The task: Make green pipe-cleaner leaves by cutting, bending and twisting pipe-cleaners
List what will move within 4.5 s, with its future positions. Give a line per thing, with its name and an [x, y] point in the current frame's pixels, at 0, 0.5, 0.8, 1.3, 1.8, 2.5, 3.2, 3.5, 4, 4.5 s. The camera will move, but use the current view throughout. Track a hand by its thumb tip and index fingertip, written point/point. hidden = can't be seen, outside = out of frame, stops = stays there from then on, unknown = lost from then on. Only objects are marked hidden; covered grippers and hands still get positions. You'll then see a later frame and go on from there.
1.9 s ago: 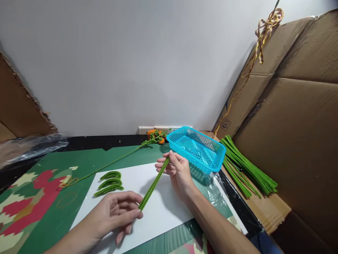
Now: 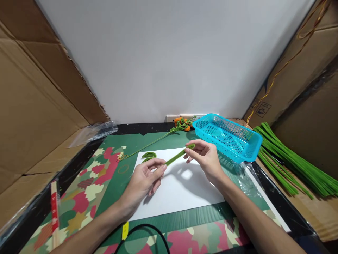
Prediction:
green pipe cleaner: [177, 156] [166, 170] [165, 170] [179, 161] [173, 161] [169, 165] stops
left hand: [168, 165]/[166, 166] [160, 158]/[161, 161] [160, 159]/[163, 160] [169, 169]/[171, 163] [160, 158]/[162, 160] [163, 163]/[164, 166] [163, 162]/[163, 168] [167, 164]/[166, 167] [166, 164]/[164, 173] [165, 162]/[162, 171]
right hand: [184, 150]/[185, 146] [169, 177]/[168, 177] [168, 179]/[170, 183] [173, 165]/[173, 165] [172, 163]/[170, 169] [172, 167]/[169, 165] [173, 169]/[170, 170] [175, 170]/[170, 170] [174, 173]/[168, 173] [175, 167]/[172, 169]

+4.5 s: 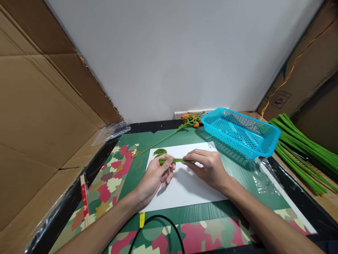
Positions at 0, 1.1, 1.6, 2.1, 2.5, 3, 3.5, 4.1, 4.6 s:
green pipe cleaner: [178, 160] [173, 154] [173, 158] [176, 158] [176, 157] [176, 154] [175, 157] [176, 162] [175, 161]
left hand: [175, 156]/[173, 165] [173, 150]/[169, 156] [173, 152]/[168, 159] [173, 154]/[168, 162] [172, 153]/[168, 162] [169, 150]/[166, 160] [172, 154]/[170, 165] [179, 161]/[176, 166] [177, 158]/[174, 169]
right hand: [184, 161]/[182, 163] [179, 163]/[180, 159] [185, 161]/[179, 161] [184, 159]/[183, 161] [181, 157]/[185, 164] [184, 157]/[185, 153] [187, 152]/[188, 162] [182, 167]/[178, 173] [187, 162]/[182, 164]

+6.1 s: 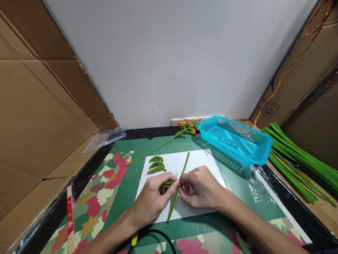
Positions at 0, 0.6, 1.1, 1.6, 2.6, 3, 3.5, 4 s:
green pipe cleaner: [177, 185] [176, 181] [176, 176] [175, 179] [177, 182] [172, 180] [172, 176] [171, 172]
left hand: [179, 183]/[178, 190] [179, 177]/[178, 185] [177, 173]/[174, 179] [179, 175]/[175, 180] [170, 184]/[175, 185] [163, 185]/[174, 187] [173, 172]/[170, 178] [166, 181]/[172, 182]
right hand: [183, 190]/[186, 194] [181, 184]/[183, 185] [180, 177]/[176, 173] [180, 178]/[177, 177] [180, 182]/[176, 184] [168, 176]/[172, 187] [181, 175]/[173, 178] [173, 174]/[174, 181]

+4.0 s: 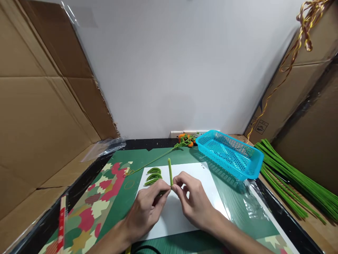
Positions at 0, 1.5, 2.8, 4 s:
green pipe cleaner: [171, 183] [184, 171] [174, 184] [167, 179]
left hand: [166, 192]/[172, 194] [180, 193]/[178, 194] [176, 186]/[173, 196] [175, 181]/[175, 183]
right hand: [174, 185]/[174, 193] [186, 168]/[182, 175] [175, 181]/[182, 198] [179, 176]/[178, 175]

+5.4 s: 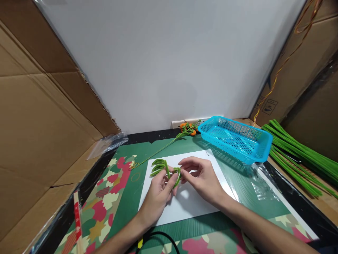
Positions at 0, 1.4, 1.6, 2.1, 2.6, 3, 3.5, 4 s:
green pipe cleaner: [173, 174] [174, 174] [175, 174] [173, 173] [173, 173] [172, 179] [172, 182] [176, 186]
left hand: [178, 173]/[176, 177] [180, 174]/[179, 179] [181, 175]/[180, 180] [183, 176]/[181, 181] [181, 175]/[180, 180] [184, 181]/[182, 188] [184, 188]/[174, 200] [189, 188]/[185, 198]
right hand: [179, 171]/[177, 166] [181, 175]/[177, 176] [181, 175]/[178, 179] [183, 174]/[180, 179] [182, 172]/[179, 174] [182, 176]/[181, 180] [179, 184]/[179, 189] [185, 174]/[179, 173]

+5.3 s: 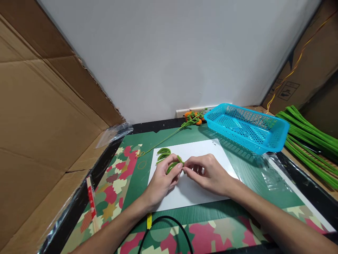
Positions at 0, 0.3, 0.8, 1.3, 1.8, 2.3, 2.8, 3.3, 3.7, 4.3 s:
right hand: [185, 169]/[184, 175] [189, 167]/[179, 162] [187, 168]/[179, 154] [188, 172]/[176, 161] [185, 169]/[178, 157] [185, 170]/[176, 159] [184, 168]/[175, 157] [187, 166]/[176, 157] [188, 169]/[182, 165] [190, 165]/[184, 167]

